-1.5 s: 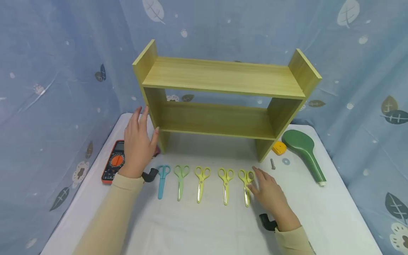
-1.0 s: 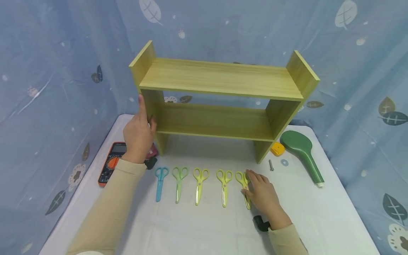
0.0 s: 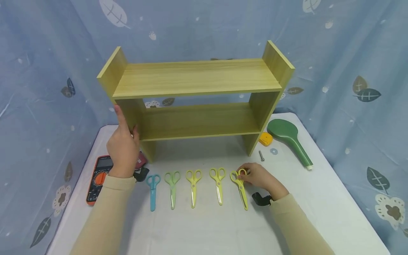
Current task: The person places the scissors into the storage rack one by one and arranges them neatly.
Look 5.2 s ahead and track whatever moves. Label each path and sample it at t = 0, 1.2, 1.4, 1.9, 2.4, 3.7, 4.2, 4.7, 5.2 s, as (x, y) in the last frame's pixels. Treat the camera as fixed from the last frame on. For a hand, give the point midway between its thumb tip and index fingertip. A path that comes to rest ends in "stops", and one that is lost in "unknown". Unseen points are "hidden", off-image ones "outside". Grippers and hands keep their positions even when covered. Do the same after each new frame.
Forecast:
yellow scissors: (241, 185) (254, 164) (251, 155) (268, 134) (272, 110) (265, 79) (262, 74) stops
right hand: (239, 177) (253, 167) (258, 162) (278, 151) (280, 119) (269, 85) (265, 86) (266, 84) (269, 90)

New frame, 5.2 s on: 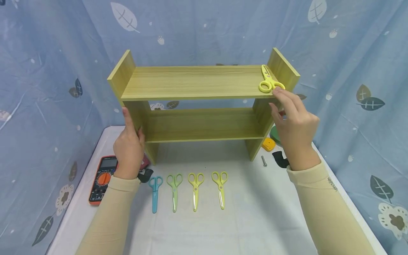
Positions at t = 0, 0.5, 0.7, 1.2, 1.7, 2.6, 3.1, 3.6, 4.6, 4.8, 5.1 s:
yellow scissors: (221, 187) (221, 187) (221, 187) (221, 187) (221, 187) (221, 190) (223, 195) (225, 183) (257, 140) (259, 129) (249, 110)
right hand: (276, 95) (257, 124) (249, 133) (230, 156) (218, 173) (220, 184) (221, 188) (226, 182) (268, 150) (268, 139) (253, 120)

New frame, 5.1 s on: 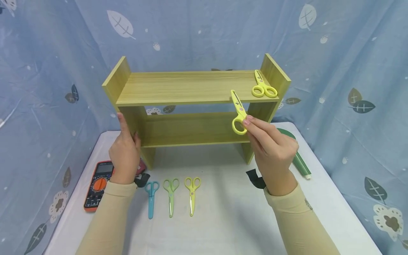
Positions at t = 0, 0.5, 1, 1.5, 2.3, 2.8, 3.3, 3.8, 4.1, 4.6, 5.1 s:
yellow scissors: (242, 113) (237, 99) (234, 89) (233, 85) stops
yellow scissors: (192, 193) (192, 193) (192, 193) (192, 193) (192, 193) (192, 193) (192, 193) (192, 193) (192, 193) (191, 197) (195, 204)
right hand: (245, 123) (241, 105) (240, 100) (237, 96) (206, 129) (191, 155) (186, 170) (188, 181) (190, 183) (189, 188) (189, 197)

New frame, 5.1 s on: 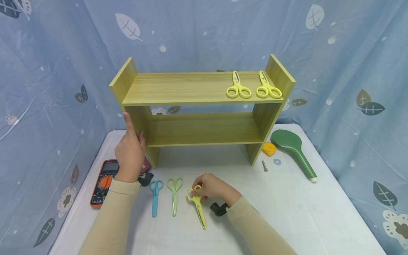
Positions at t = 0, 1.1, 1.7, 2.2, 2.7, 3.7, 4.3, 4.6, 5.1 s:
yellow scissors: (198, 204) (200, 173) (207, 152) (211, 134) (208, 110) (206, 90) (208, 87) stops
right hand: (193, 197) (198, 176) (207, 163) (212, 150) (207, 119) (204, 105) (207, 103) (204, 109) (190, 139)

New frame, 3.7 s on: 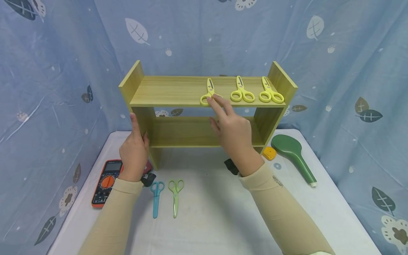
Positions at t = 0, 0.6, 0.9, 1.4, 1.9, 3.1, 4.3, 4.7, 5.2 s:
light green scissors: (175, 195) (175, 195) (175, 195) (175, 195) (175, 195) (175, 195) (181, 196) (182, 195) (185, 196)
right hand: (210, 107) (212, 106) (209, 111) (194, 140) (184, 159) (174, 183) (176, 186) (179, 187) (177, 190)

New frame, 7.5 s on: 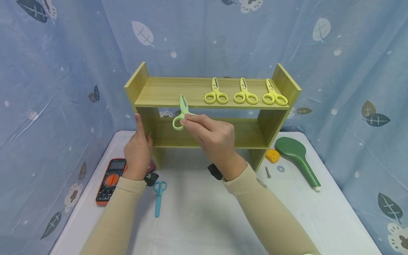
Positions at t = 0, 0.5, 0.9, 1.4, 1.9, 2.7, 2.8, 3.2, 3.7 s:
light green scissors: (184, 113) (184, 100) (188, 94) stops
right hand: (183, 123) (182, 112) (189, 109) (189, 108) (186, 122) (166, 171) (166, 175) (158, 186) (156, 194)

